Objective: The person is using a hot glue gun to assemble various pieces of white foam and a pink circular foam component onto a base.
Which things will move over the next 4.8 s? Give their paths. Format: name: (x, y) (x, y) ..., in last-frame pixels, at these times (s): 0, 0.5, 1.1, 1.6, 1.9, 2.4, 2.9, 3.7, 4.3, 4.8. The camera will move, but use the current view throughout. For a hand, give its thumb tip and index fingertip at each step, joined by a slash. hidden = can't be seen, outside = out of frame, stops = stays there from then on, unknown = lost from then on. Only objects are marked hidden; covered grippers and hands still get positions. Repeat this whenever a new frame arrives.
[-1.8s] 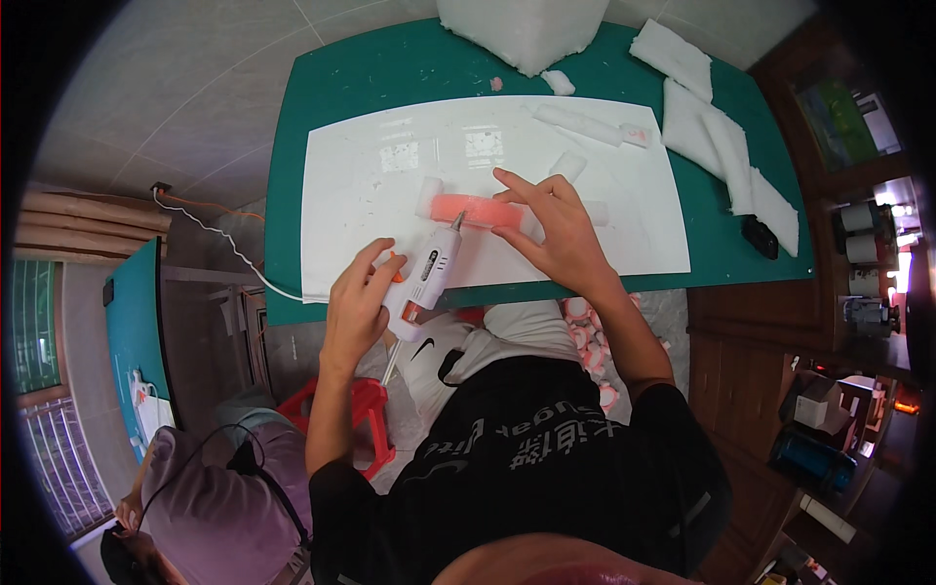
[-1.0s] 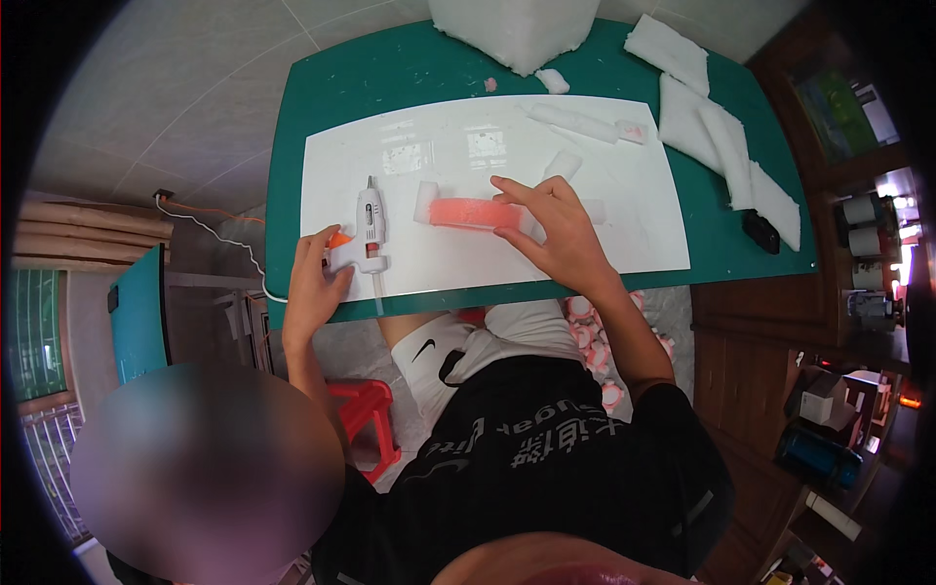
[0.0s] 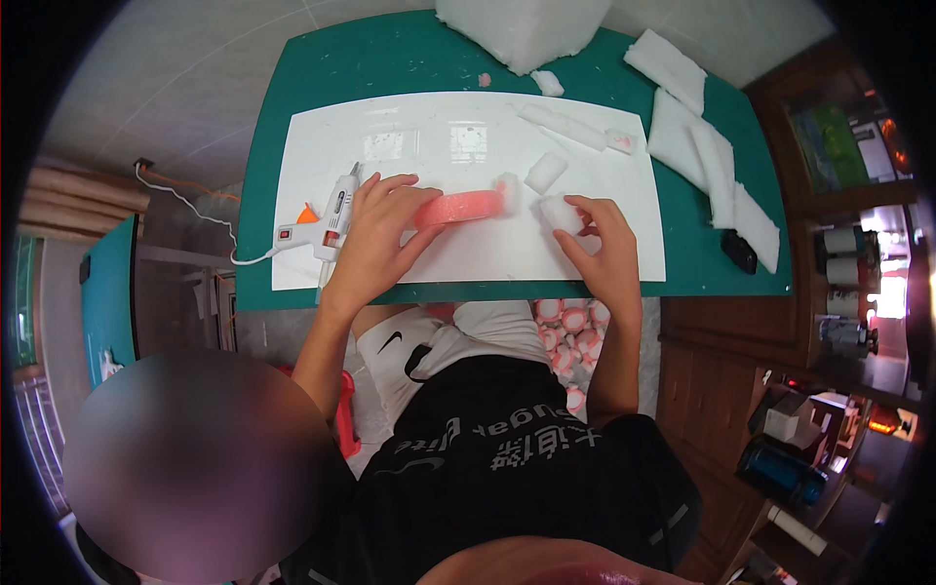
pink foam ring with white base: (459, 206) (447, 209) (449, 203) (443, 203) (440, 205) (441, 206) (439, 209) (446, 210) stops
small white foam block: (560, 216) (479, 193) (476, 185) (466, 184) (463, 184) stops
left hand: (435, 225)/(435, 194) (446, 224)/(447, 193) (449, 221)/(449, 191) (445, 221)/(445, 191) (440, 224)/(443, 192) (439, 224)/(438, 192) (443, 227)/(441, 194) (455, 226)/(455, 186) stops
right hand: (561, 237)/(565, 201) (466, 229)/(482, 184) (487, 215)/(481, 182) (484, 213)/(474, 181) (480, 214)/(469, 181) (479, 218)/(465, 184) stops

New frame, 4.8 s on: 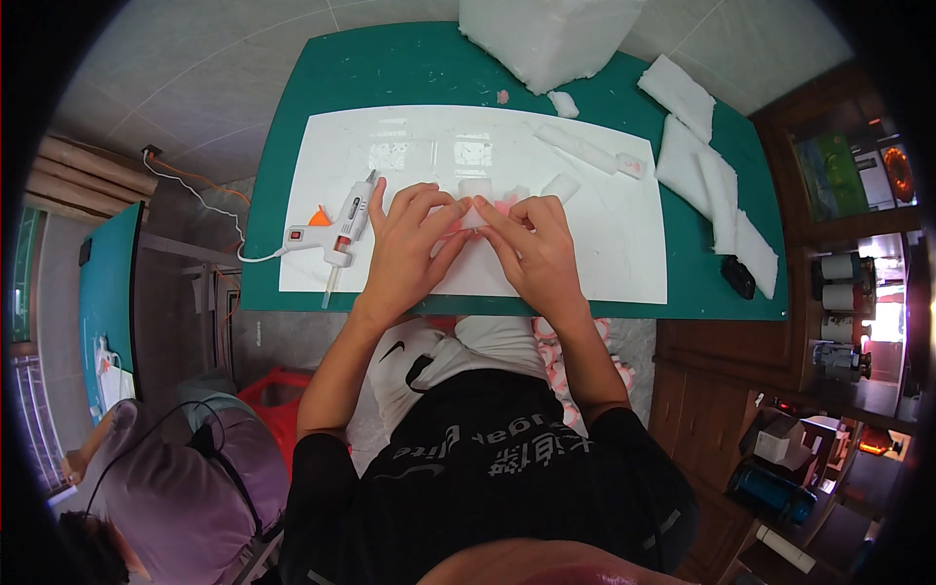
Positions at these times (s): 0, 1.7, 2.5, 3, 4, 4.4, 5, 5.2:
white hot glue gun: (350, 222) (350, 222) (350, 222) (350, 222) (342, 225) (414, 286) stops
pink foam ring with white base: (462, 224) (461, 224) (482, 230) (486, 242) (483, 228) stops
small white foam block: (474, 200) (472, 200) (500, 286) (489, 308) (480, 262) stops
left hand: (464, 235)/(467, 207) (460, 235)/(466, 203) (458, 281)/(464, 278) (435, 306)/(449, 310) (309, 255)/(322, 220) (378, 287)/(382, 261) (378, 289)/(378, 272) (380, 287)/(382, 265)

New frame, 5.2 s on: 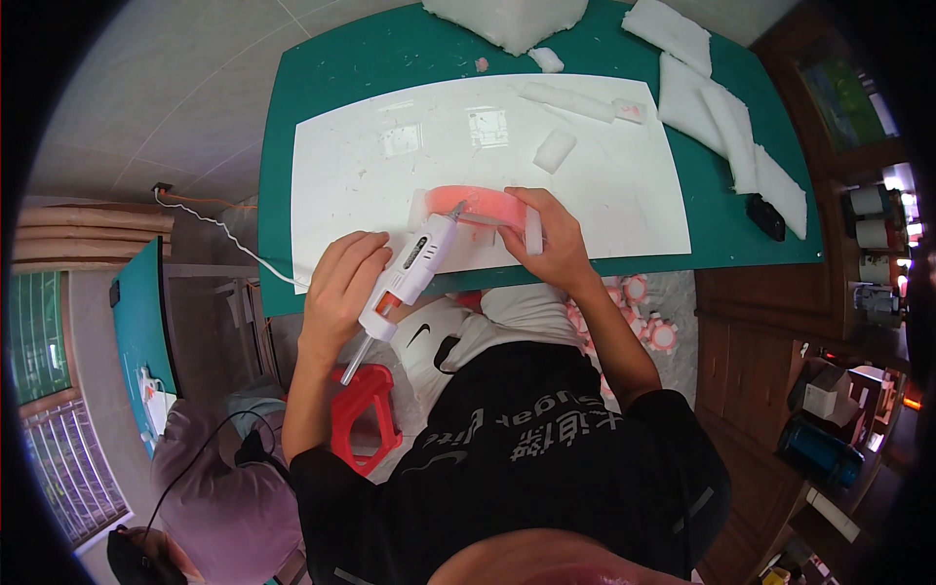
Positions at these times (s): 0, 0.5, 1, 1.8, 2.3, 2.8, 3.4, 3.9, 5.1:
white hot glue gun: (414, 269) (335, 208) (343, 191) (338, 201) stops
pink foam ring with white base: (477, 206) (475, 205) (478, 208) (480, 202) (483, 203) (475, 210) (468, 206) (458, 202) (467, 207)
small white foam block: (627, 111) (627, 111) (627, 111) (628, 113) (530, 192) (494, 203) (482, 198) (475, 197) (485, 200)
left hand: (384, 275)/(380, 253) (328, 230)/(320, 206) (334, 235)/(345, 191) (457, 222)/(454, 183) (467, 225)/(465, 185) (476, 221)/(477, 188) (472, 218)/(473, 182) (463, 215)/(465, 176) (460, 216)/(478, 169)
right hand: (505, 228)/(511, 190) (503, 228)/(510, 190) (502, 231)/(509, 192) (633, 130)/(626, 95) (531, 212)/(545, 165) (488, 229)/(501, 187) (493, 230)/(493, 180) (483, 225)/(480, 177) (486, 229)/(488, 205)

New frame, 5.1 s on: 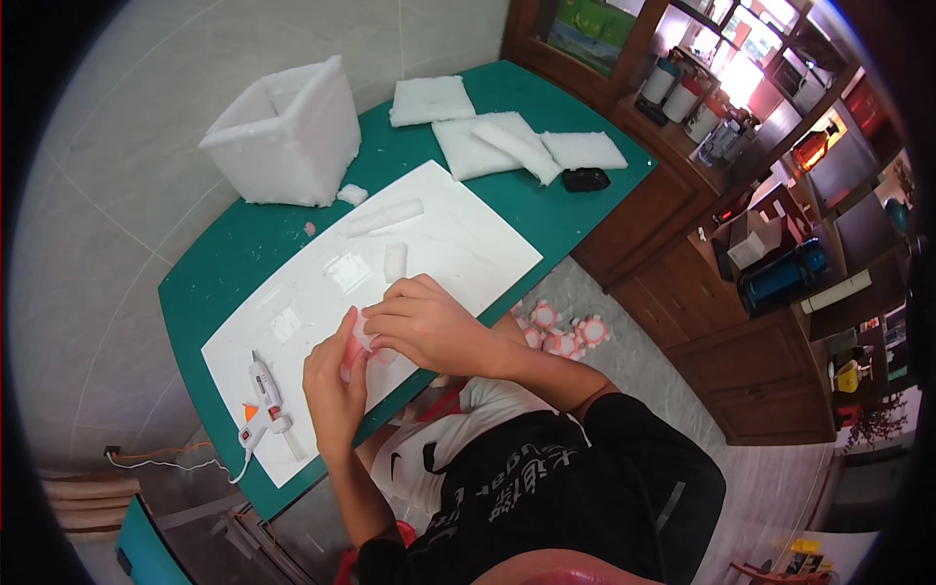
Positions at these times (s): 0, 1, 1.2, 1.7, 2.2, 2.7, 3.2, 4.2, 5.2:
pink foam ring with white base: (358, 344) (369, 340) (367, 342) (367, 336) (366, 340) (367, 336) (360, 331) (366, 331) (389, 335)
small white foam block: hidden hidden hidden (381, 358) (385, 354) (386, 352) (392, 349) (380, 384) (415, 382)
small white foam block: (364, 331) (366, 332) (366, 336) (364, 328) (362, 330) (366, 331) (335, 327) (355, 275) (367, 286)
left hand: (360, 354)/(349, 311) (363, 351)/(349, 307) (360, 352)/(348, 305) (358, 350)/(347, 305) (358, 353)/(346, 308) (360, 356)/(350, 310) (347, 348)/(318, 310) (352, 357)/(308, 332) (374, 387)/(328, 347)
right hand: (381, 350)/(371, 333) (371, 336)/(372, 330) (372, 338)/(364, 328) (369, 335)/(354, 307) (369, 337)/(353, 310) (373, 342)/(358, 315) (389, 304)/(381, 268) (421, 349)/(381, 278) (427, 342)/(395, 281)

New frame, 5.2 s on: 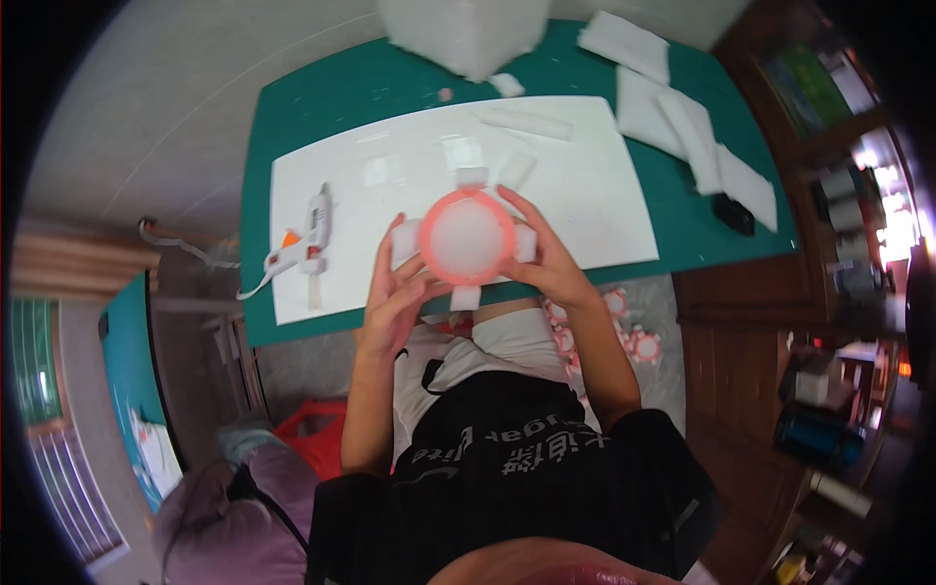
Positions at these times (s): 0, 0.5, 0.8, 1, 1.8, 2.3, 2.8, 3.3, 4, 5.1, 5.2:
pink foam ring with white base: (467, 237) (664, 287) (649, 332) hidden hidden hidden hidden hidden hidden hidden hidden
small white foam block: (465, 297) (647, 344) hidden hidden hidden hidden hidden hidden hidden hidden hidden
small white foam block: (471, 177) (691, 238) hidden hidden hidden hidden hidden hidden hidden hidden hidden
left hand: (421, 280)/(398, 216) (427, 286)/(417, 222) (418, 295)/(418, 247) (427, 296)/(429, 248) (269, 346)/(271, 333) (272, 245)/(276, 232) (284, 162)/(289, 150) (274, 158)/(275, 148) (260, 161)/(260, 151) (107, 502)/(121, 486) (110, 503)/(122, 484)
right hand: (500, 266)/(502, 187) (671, 311)/(685, 260) (654, 353)/(658, 331) (647, 360)/(654, 340) (584, 302)/(578, 289) (612, 318)/(605, 305) (691, 287)/(694, 274) (571, 145)/(567, 130) (558, 115)/(554, 100) (542, 123)/(549, 103) (545, 124)/(549, 102)

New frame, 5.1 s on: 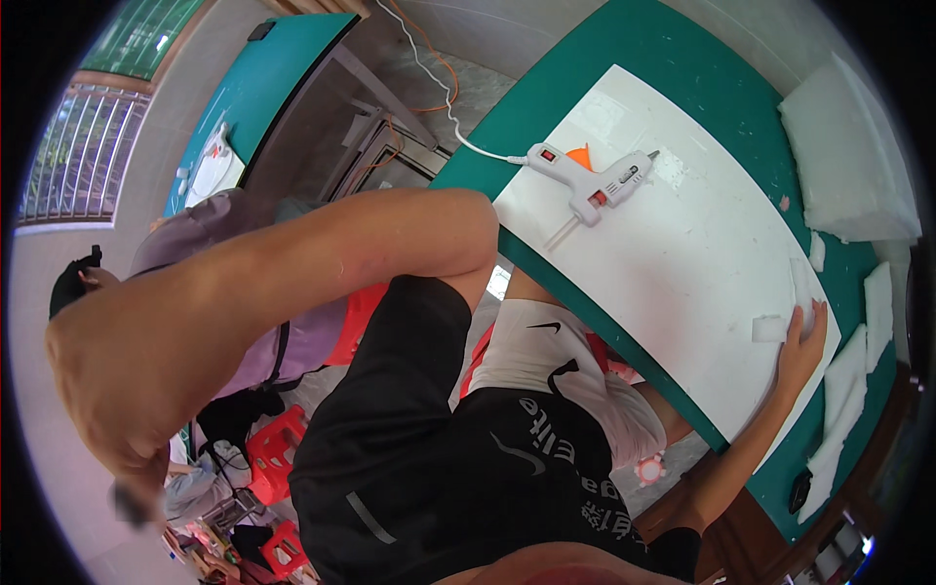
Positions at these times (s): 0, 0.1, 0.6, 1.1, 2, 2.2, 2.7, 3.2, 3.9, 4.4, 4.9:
left hand: (89, 290)/(129, 263) (93, 290)/(134, 261) (88, 275)/(139, 228) outside/(335, 1) (541, 31)/(533, 29) (545, 35)/(536, 34) (542, 35)/(534, 36) (540, 35)/(532, 36) (547, 38)/(539, 37) (555, 40)/(547, 40) (558, 44)/(550, 45)
right hand: (800, 305)/(815, 297) (800, 307)/(816, 296) (801, 305)/(819, 289) (798, 308)/(815, 294) (795, 306)/(807, 304) (794, 309)/(807, 305) (791, 303)/(803, 299) (791, 294)/(801, 295) (794, 296)/(804, 297) (790, 302)/(803, 302) (787, 306)/(804, 314)

